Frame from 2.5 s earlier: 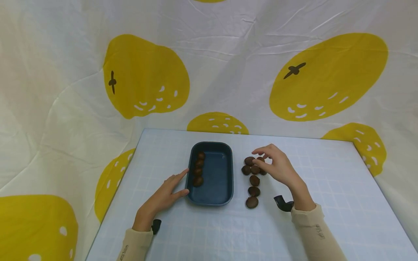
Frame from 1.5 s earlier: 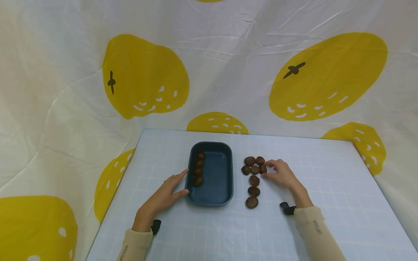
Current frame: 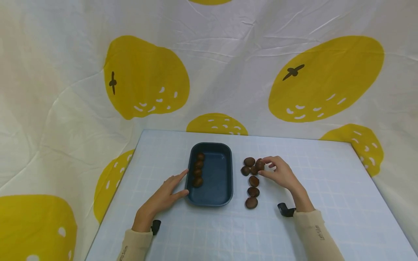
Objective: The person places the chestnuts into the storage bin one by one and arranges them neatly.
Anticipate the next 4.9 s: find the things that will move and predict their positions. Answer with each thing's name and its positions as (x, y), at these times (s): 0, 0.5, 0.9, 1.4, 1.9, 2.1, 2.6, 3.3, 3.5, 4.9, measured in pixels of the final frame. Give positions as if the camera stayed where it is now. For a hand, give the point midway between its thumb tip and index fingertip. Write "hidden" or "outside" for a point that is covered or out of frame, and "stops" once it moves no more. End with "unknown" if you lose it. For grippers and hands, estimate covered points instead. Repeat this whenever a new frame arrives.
brown chestnut: (260, 165) (241, 162) (223, 157) (199, 159) (196, 170) (197, 175) (195, 186) (199, 195) stops
right hand: (260, 168) (241, 165) (221, 160) (199, 162) (196, 174) (196, 180) (194, 191) (194, 191) (195, 185) (260, 156)

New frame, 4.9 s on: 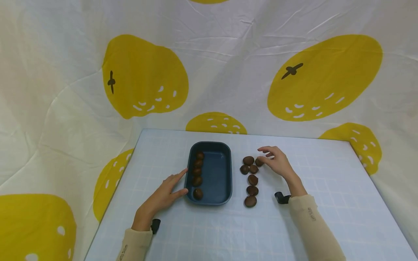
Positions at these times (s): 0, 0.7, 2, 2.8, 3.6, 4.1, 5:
brown chestnut: (259, 162) (259, 162) (257, 157) (235, 155) (196, 168) (195, 189) (207, 198)
right hand: (259, 155) (260, 163) (256, 158) (233, 158) (194, 171) (194, 193) (195, 191)

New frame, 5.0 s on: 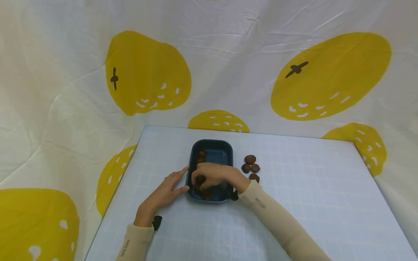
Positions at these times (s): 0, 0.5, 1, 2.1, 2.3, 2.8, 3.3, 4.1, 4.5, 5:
brown chestnut: (250, 159) (250, 159) (250, 159) (250, 159) (250, 159) (250, 159) (250, 159) (249, 155) (243, 149) (227, 142)
right hand: (197, 189) (210, 171) (232, 162) (259, 158) (257, 157) (252, 158) (250, 162) (248, 157) (241, 152) (224, 145)

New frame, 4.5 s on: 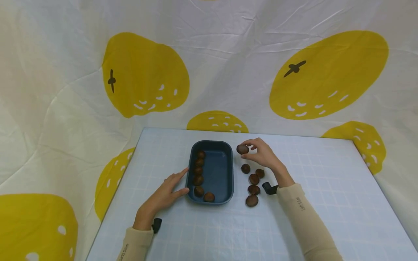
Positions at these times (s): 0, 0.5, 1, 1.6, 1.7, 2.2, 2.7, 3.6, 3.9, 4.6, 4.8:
brown chestnut: (242, 149) (226, 142) (209, 142) (205, 150) (206, 151) (208, 153) (208, 152) (211, 154) stops
right hand: (241, 152) (223, 145) (206, 145) (203, 152) (204, 153) (208, 154) (209, 152) (228, 147) (244, 153) (263, 170) (263, 173)

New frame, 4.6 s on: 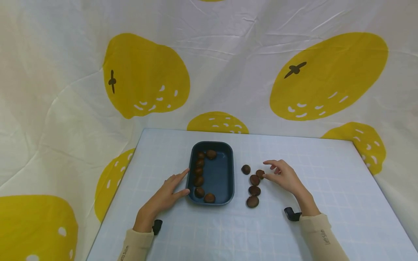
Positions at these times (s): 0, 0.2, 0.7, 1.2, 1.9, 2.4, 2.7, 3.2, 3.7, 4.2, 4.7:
brown chestnut: (260, 174) (260, 174) (260, 174) (260, 173) (261, 167) (254, 158) (244, 152) (224, 144) (208, 145) (205, 154) (206, 158)
right hand: (264, 171) (263, 174) (262, 176) (261, 176) (261, 169) (253, 160) (243, 154) (222, 145) (206, 147) (203, 155) (205, 159)

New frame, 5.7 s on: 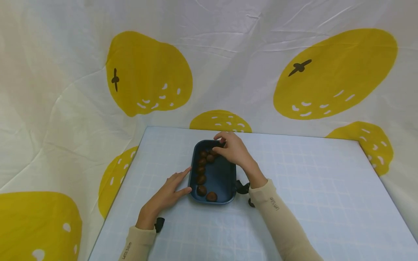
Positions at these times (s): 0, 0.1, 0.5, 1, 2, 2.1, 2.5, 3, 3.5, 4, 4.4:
brown chestnut: (248, 169) (248, 169) (248, 169) (248, 169) (248, 169) (248, 168) (248, 168) (248, 168) (248, 167) (246, 162) (242, 157)
right hand: (213, 145) (216, 145) (231, 148) (246, 153) (250, 168) (250, 168) (250, 169) (249, 170) (249, 169) (247, 163) (242, 160)

